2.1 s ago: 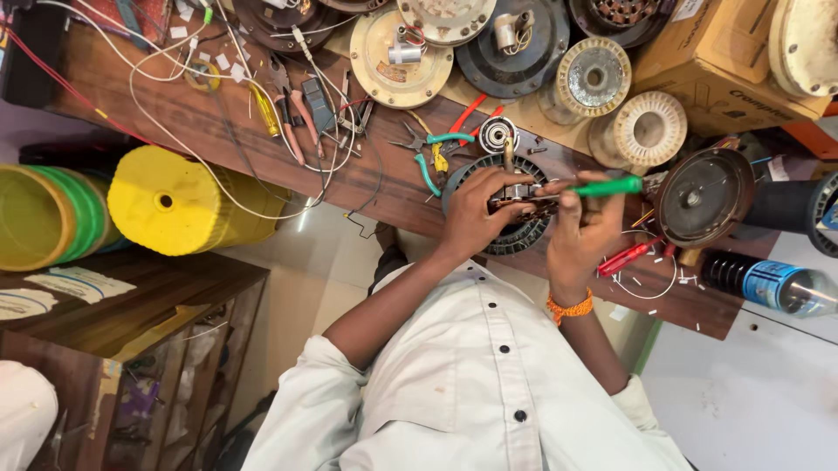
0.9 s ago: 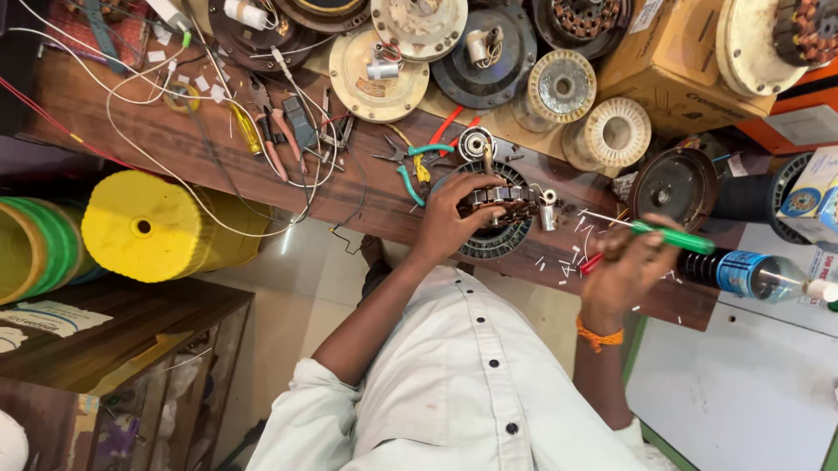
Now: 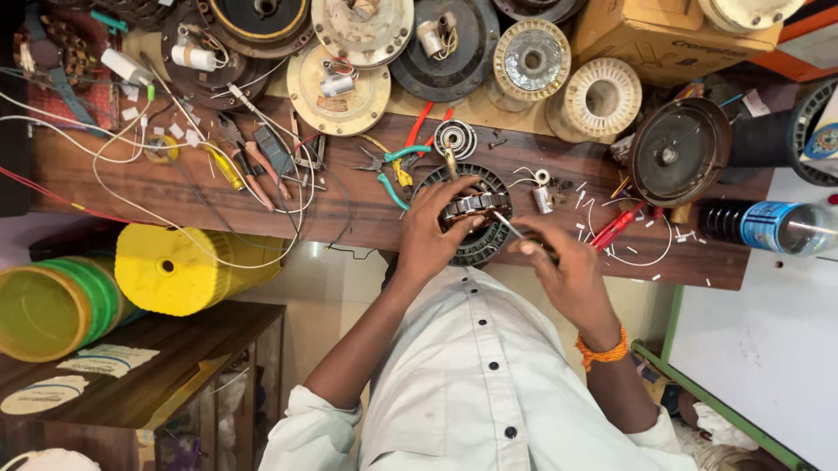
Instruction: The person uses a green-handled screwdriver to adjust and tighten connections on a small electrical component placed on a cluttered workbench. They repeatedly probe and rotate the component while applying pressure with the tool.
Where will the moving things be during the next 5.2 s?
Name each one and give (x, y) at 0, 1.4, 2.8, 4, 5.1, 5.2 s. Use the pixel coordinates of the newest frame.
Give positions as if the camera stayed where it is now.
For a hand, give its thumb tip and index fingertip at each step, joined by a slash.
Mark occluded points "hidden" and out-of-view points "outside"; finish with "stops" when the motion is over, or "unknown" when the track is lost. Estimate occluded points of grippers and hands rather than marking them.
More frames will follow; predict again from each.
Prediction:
green-handled screwdriver: (526, 238) (491, 217) (640, 253) (561, 234) (502, 230) (506, 238)
copper-wound fan stator with shaft: (471, 208) (458, 217) (471, 230) (464, 223) (457, 229) (459, 229)
left hand: (478, 223)/(474, 179) (476, 230)/(478, 198) (481, 346)/(490, 305) (485, 238)/(477, 202) (472, 239)/(463, 210) (473, 240)/(464, 212)
right hand: (521, 246)/(520, 219) (511, 226)/(498, 212) (609, 266)/(639, 236) (541, 240)/(571, 209) (490, 238)/(502, 216) (492, 241)/(504, 225)

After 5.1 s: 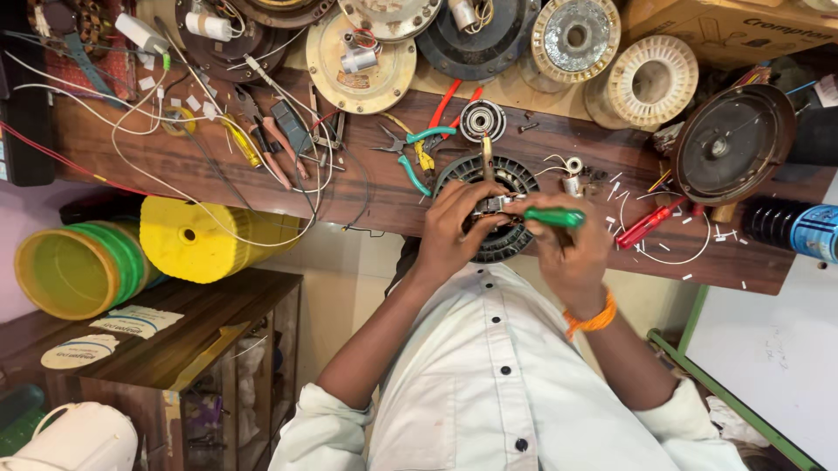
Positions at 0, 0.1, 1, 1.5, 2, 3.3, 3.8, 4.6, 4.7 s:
green-handled screwdriver: (540, 215) (542, 223) (565, 209) (601, 193) (593, 188) (560, 210) (570, 208) (602, 190) (596, 193)
copper-wound fan stator with shaft: (488, 209) (490, 209) (493, 198) (502, 197) stops
left hand: (504, 220)/(497, 188) (505, 221)/(498, 189) (505, 207)/(496, 178) (515, 210)/(508, 172) (500, 215)/(493, 181) stops
right hand: (524, 222)/(541, 199) (526, 226)/(542, 208) (555, 213)/(570, 198) (600, 196)/(611, 176) (591, 193)/(601, 173) (547, 215)/(556, 196) (555, 211)/(567, 190) (595, 194)/(601, 172) (588, 197)/(596, 176)

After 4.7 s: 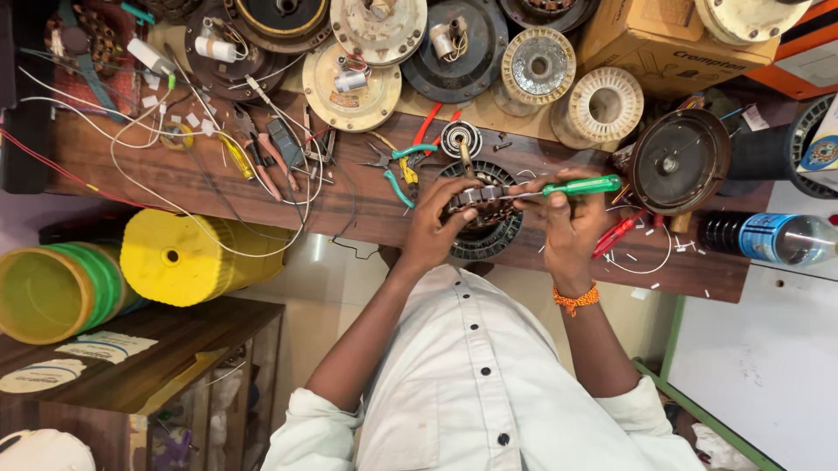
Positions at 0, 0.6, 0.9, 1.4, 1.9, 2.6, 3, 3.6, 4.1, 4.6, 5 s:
green-handled screwdriver: (563, 190) (533, 189) (529, 205) (537, 186) (549, 191) (554, 188) (534, 203) (542, 200) (551, 187) (537, 197) (565, 182)
left hand: (474, 214)/(475, 186) (486, 206)/(482, 177) (486, 206)/(484, 179) (488, 203)/(484, 179) (490, 204)/(486, 178) (478, 220)/(472, 182) (493, 205)/(489, 178) (493, 203)/(490, 177) (494, 203)/(490, 175) (479, 201)/(477, 178) (474, 205)/(471, 169)
right hand: (556, 192)/(562, 175) (523, 193)/(528, 175) (516, 200)/(521, 188) (528, 191)/(528, 178) (540, 197)/(544, 182) (545, 191)/(546, 174) (519, 203)/(522, 191) (535, 197)/(536, 184) (544, 189)/(542, 176) (531, 195)/(527, 182) (561, 184)/(555, 171)

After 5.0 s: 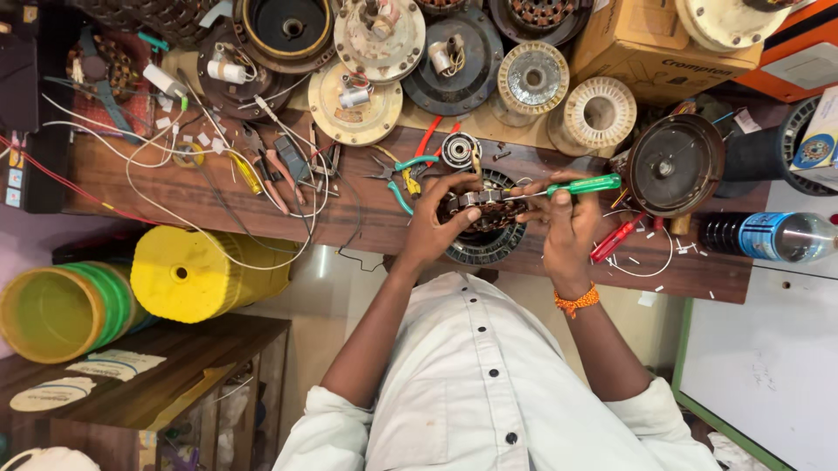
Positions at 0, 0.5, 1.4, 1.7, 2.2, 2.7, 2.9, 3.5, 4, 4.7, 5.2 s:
green-handled screwdriver: (564, 188) (559, 192) (540, 190) (537, 206) (547, 210) (577, 190) (573, 190) (538, 219) (539, 196) (543, 199) (566, 193)
left hand: (477, 213)/(473, 179) (488, 205)/(483, 182) (496, 210)/(493, 178) (496, 210)/(494, 178) (496, 208)/(496, 178) (479, 207)/(480, 179) (478, 212)/(478, 180) (489, 206)/(490, 179) (486, 201)/(486, 178) (476, 201)/(473, 179) (498, 204)/(497, 174)
right hand: (560, 190)/(554, 178) (550, 193)/(547, 178) (530, 193)/(529, 181) (526, 205)/(527, 192) (535, 205)/(537, 196) (572, 193)/(565, 181) (564, 190)/(559, 180) (519, 210)/(519, 202) (520, 197)/(523, 181) (526, 197)/(525, 186) (544, 190)/(543, 179)

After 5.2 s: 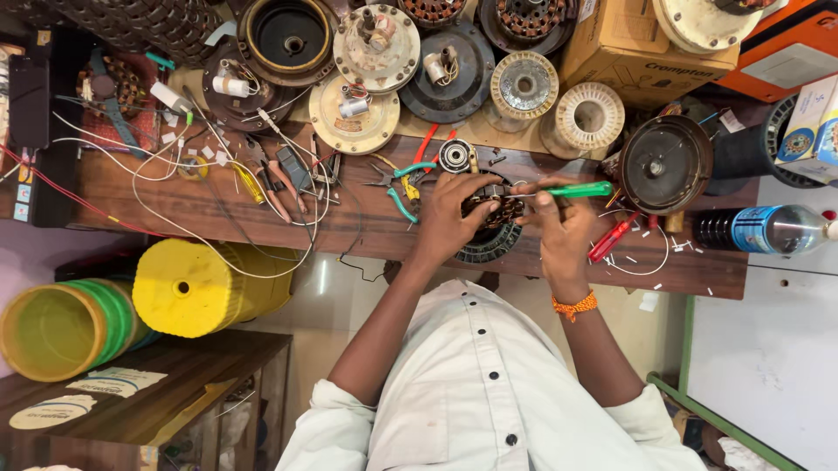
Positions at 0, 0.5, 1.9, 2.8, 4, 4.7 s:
green-handled screwdriver: (563, 192) (542, 203) (535, 217) (555, 192) (547, 191) (544, 193)
left hand: (497, 207)/(495, 178) (495, 208)/(495, 178) (488, 203)/(490, 177) (477, 204)/(479, 178) (503, 209)/(496, 178) (504, 206)/(498, 178)
right hand: (541, 190)/(540, 180) (524, 198)/(526, 189) (505, 203)/(508, 198) (525, 192)/(529, 184) (519, 199)/(521, 187) (519, 198)/(520, 185)

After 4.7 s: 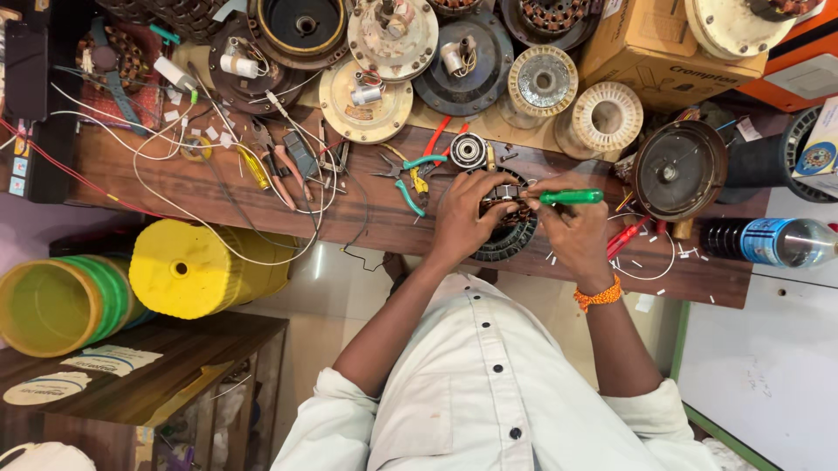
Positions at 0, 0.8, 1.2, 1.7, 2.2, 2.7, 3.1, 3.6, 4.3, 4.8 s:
green-handled screwdriver: (558, 198) (555, 213) (576, 199) (545, 229) (560, 218) (586, 197) (564, 220) (561, 233) (609, 227) (605, 260)
copper-wound fan stator with shaft: (499, 199) (500, 200) (500, 202) (502, 200) (500, 200) (505, 197) (504, 199) (503, 200) (493, 216) (501, 203)
left hand: (516, 208)/(511, 180) (517, 209)/(512, 181) (494, 209)/(493, 183) (506, 206)/(507, 179) (501, 205)/(502, 179) (512, 205)/(512, 176) (512, 204)/(511, 176) (510, 204)/(508, 179) (492, 207)/(508, 190) (548, 232)/(531, 197)
right hand: (531, 201)/(534, 188) (531, 208)/(534, 200) (544, 198)/(552, 190) (522, 214)/(524, 205) (534, 211)/(534, 207) (556, 197)/(564, 189) (536, 207)/(538, 201) (537, 215)/(535, 215) (611, 217)/(597, 206) (623, 252)/(589, 247)

